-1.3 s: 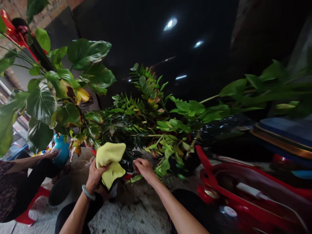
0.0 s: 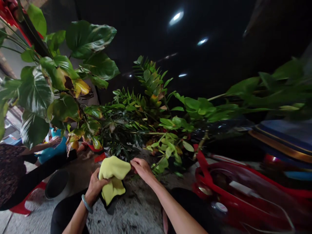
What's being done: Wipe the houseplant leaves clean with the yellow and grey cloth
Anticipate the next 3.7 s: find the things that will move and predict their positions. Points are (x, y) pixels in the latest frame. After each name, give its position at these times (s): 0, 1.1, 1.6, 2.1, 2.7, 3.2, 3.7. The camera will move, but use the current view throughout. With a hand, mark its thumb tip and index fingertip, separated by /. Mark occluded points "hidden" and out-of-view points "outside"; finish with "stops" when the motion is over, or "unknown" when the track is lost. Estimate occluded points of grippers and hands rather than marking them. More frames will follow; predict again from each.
yellow and grey cloth: (113, 177) (114, 162) (113, 158) (126, 176) (120, 169) (119, 169) (116, 178)
left hand: (109, 180)/(107, 171) (112, 167)/(108, 158) (110, 159)/(105, 150) (123, 176)/(119, 165) (116, 174)/(112, 161) (117, 176)/(114, 164) (111, 182)/(110, 169)
right hand: (131, 161)/(132, 167) (136, 156)/(135, 154) (145, 159)/(144, 159) unknown

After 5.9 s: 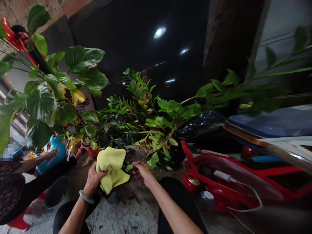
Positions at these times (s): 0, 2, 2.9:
yellow and grey cloth: (112, 168) (120, 183) (120, 150)
left hand: (108, 172)/(105, 163) (114, 178)/(112, 168) (118, 154)/(114, 150)

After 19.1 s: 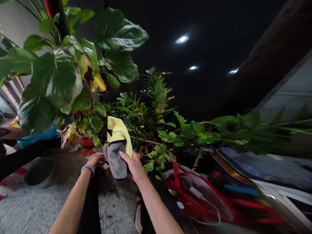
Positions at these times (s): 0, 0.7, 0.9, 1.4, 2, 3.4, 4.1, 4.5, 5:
yellow and grey cloth: (117, 147) (125, 172) (131, 154) (123, 176) (125, 173) (112, 180) (114, 190) (104, 187) (94, 165)
left hand: (104, 155)/(103, 156) (105, 155)/(103, 156) (106, 155)/(104, 156) (105, 155)/(103, 156) (109, 172)/(111, 165) (114, 190)/(110, 185) (114, 199)/(114, 183) (101, 192)/(108, 187) (91, 169)/(94, 160)
right hand: (119, 155)/(119, 156) (127, 168)/(127, 170) (129, 157)/(129, 155) (124, 175)/(125, 176) (125, 179)/(127, 167) (130, 183)/(128, 177) unknown

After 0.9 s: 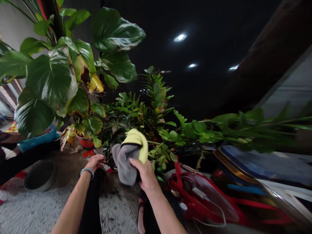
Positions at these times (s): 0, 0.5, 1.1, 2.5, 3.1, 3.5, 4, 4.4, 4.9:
yellow and grey cloth: (130, 155) (123, 178) (124, 176) (111, 183) (114, 193) (104, 190) (92, 168) (101, 165) (104, 156)
left hand: (105, 157)/(103, 158) (104, 157)/(103, 158) (108, 175)/(110, 167) (113, 194)/(109, 188) (113, 203)/(114, 186) (101, 196)/(107, 191) (89, 172)/(93, 162) (102, 162)/(102, 159) (106, 156)/(103, 151)
right hand: (128, 159)/(128, 157) (124, 177)/(125, 178) (124, 182)/(126, 169) (130, 186)/(128, 179) unknown

